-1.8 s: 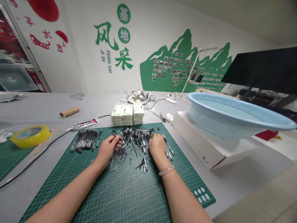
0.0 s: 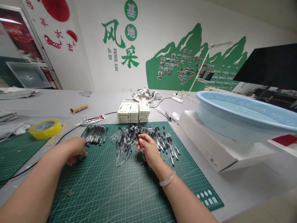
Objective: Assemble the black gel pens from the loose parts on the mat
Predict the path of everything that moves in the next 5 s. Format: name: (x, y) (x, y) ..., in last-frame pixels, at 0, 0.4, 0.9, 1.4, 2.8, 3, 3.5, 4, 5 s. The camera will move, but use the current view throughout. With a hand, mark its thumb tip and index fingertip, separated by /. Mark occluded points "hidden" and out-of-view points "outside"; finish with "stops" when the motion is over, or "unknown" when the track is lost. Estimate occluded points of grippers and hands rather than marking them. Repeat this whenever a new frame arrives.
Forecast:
black gel pen with clear barrel: hidden hidden hidden hidden (132, 127) (132, 128) (137, 134) (135, 136) (134, 137)
thin pen ink refill: (138, 139) (138, 138) (140, 138) (144, 133) (138, 138) (137, 138) hidden hidden hidden
right hand: (139, 139)/(139, 137) (140, 139)/(139, 138) (141, 138)/(140, 137) (146, 135)/(146, 133) (142, 138)/(142, 135) (140, 139)/(140, 137) (138, 141)/(140, 138) (136, 142)/(136, 143) (136, 142)/(136, 144)

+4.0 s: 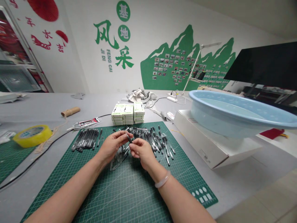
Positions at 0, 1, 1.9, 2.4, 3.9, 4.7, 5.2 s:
black gel pen with clear barrel: (129, 139) (128, 139) (94, 138) (99, 136) (97, 139) hidden hidden
left hand: (128, 135)/(130, 134) (126, 135)/(128, 134) (98, 131)/(95, 133) (102, 133)/(97, 134) (124, 140)/(119, 134) (117, 137)/(119, 133) (137, 204)/(140, 201)
right hand: (130, 144)/(131, 145) (130, 145)/(131, 147) (135, 141)/(135, 141) (136, 142)/(135, 141) (144, 141)/(140, 139) (141, 148)/(138, 148) (143, 147)/(141, 148)

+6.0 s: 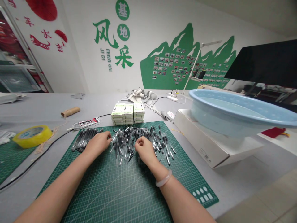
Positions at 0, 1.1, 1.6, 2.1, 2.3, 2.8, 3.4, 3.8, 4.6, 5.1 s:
black gel pen with clear barrel: hidden (127, 139) (121, 133) (121, 131) (119, 129) (119, 129) (122, 133) (121, 136) (129, 146) (124, 140)
thin pen ink refill: hidden hidden hidden (140, 138) (133, 140) (131, 140) (128, 142) (132, 142) hidden hidden
left hand: (112, 139)/(111, 140) (130, 136)/(131, 139) (123, 131)/(123, 135) (117, 127)/(119, 127) (114, 124)/(116, 124) (114, 124)/(115, 125) (121, 127)/(123, 130) (123, 132)/(123, 134) (125, 149)/(128, 149) (124, 142)/(125, 138)
right hand: (137, 145)/(136, 145) (133, 143)/(133, 142) (151, 139)/(150, 137) (142, 139)/(142, 139) (136, 143)/(135, 142) (134, 144)/(133, 144) (132, 146)/(129, 143) (133, 144)/(134, 141) (130, 155)/(130, 152) (134, 151)/(133, 152)

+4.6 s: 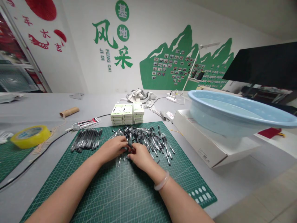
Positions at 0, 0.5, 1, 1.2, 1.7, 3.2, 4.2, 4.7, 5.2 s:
black gel pen with clear barrel: (129, 146) (123, 140) (121, 132) (122, 132) (120, 132) (150, 137) (146, 137) (132, 138) (131, 140)
left hand: (124, 149)/(128, 149) (124, 142)/(125, 139) (118, 126)/(119, 127) (115, 123)/(117, 125) (115, 124)/(117, 126) (134, 144)/(135, 145) (135, 141)/(136, 141) (128, 131)/(127, 129) (129, 135)/(130, 134)
right hand: (129, 155)/(130, 153) (133, 151)/(132, 152) (131, 142)/(127, 141) (129, 144)/(124, 139) (128, 145)/(123, 139) (153, 128)/(148, 132) (147, 130)/(142, 132) (132, 141)/(132, 142) (130, 144)/(134, 144)

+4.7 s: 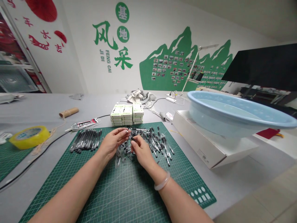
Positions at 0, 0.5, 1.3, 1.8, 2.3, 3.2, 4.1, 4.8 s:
black gel pen with clear barrel: (131, 139) (131, 140) (126, 141) (126, 142) (126, 141) (96, 133) (98, 138) (99, 139)
left hand: (128, 132)/(127, 130) (129, 136)/(130, 135) (125, 136)/(127, 136) (126, 137)/(126, 138) (126, 137)/(128, 137) (103, 129)/(100, 134) (102, 134)/(100, 133) (118, 148)/(118, 147)
right hand: (132, 141)/(131, 142) (129, 145)/(134, 145) (128, 144)/(126, 149) (129, 143)/(126, 149) (129, 143)/(125, 149) (132, 142)/(132, 141) (127, 152)/(124, 150) (145, 140)/(143, 139)

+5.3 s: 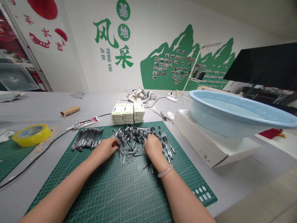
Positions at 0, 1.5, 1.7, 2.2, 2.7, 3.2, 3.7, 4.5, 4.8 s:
clear pen barrel: (119, 143) (111, 122) (112, 123) (112, 124) (109, 126) hidden hidden hidden hidden
thin pen ink refill: hidden (132, 139) (131, 139) (133, 140) (133, 140) (130, 142) (135, 138) (137, 131) (137, 135)
left hand: (117, 147)/(119, 146) (115, 124)/(113, 122) (115, 124)/(113, 123) (115, 126)/(120, 124) (113, 128)/(121, 127) (114, 129)/(120, 122) (101, 150)/(98, 150) (129, 138)/(128, 139) (129, 137)/(128, 138)
right hand: (147, 141)/(148, 139) (134, 141)/(133, 137) (134, 142)/(133, 138) (135, 141)/(134, 137) (135, 141)/(134, 137) (132, 144)/(131, 142) (136, 140)/(136, 138) (140, 137)/(140, 135) (139, 137)/(139, 136)

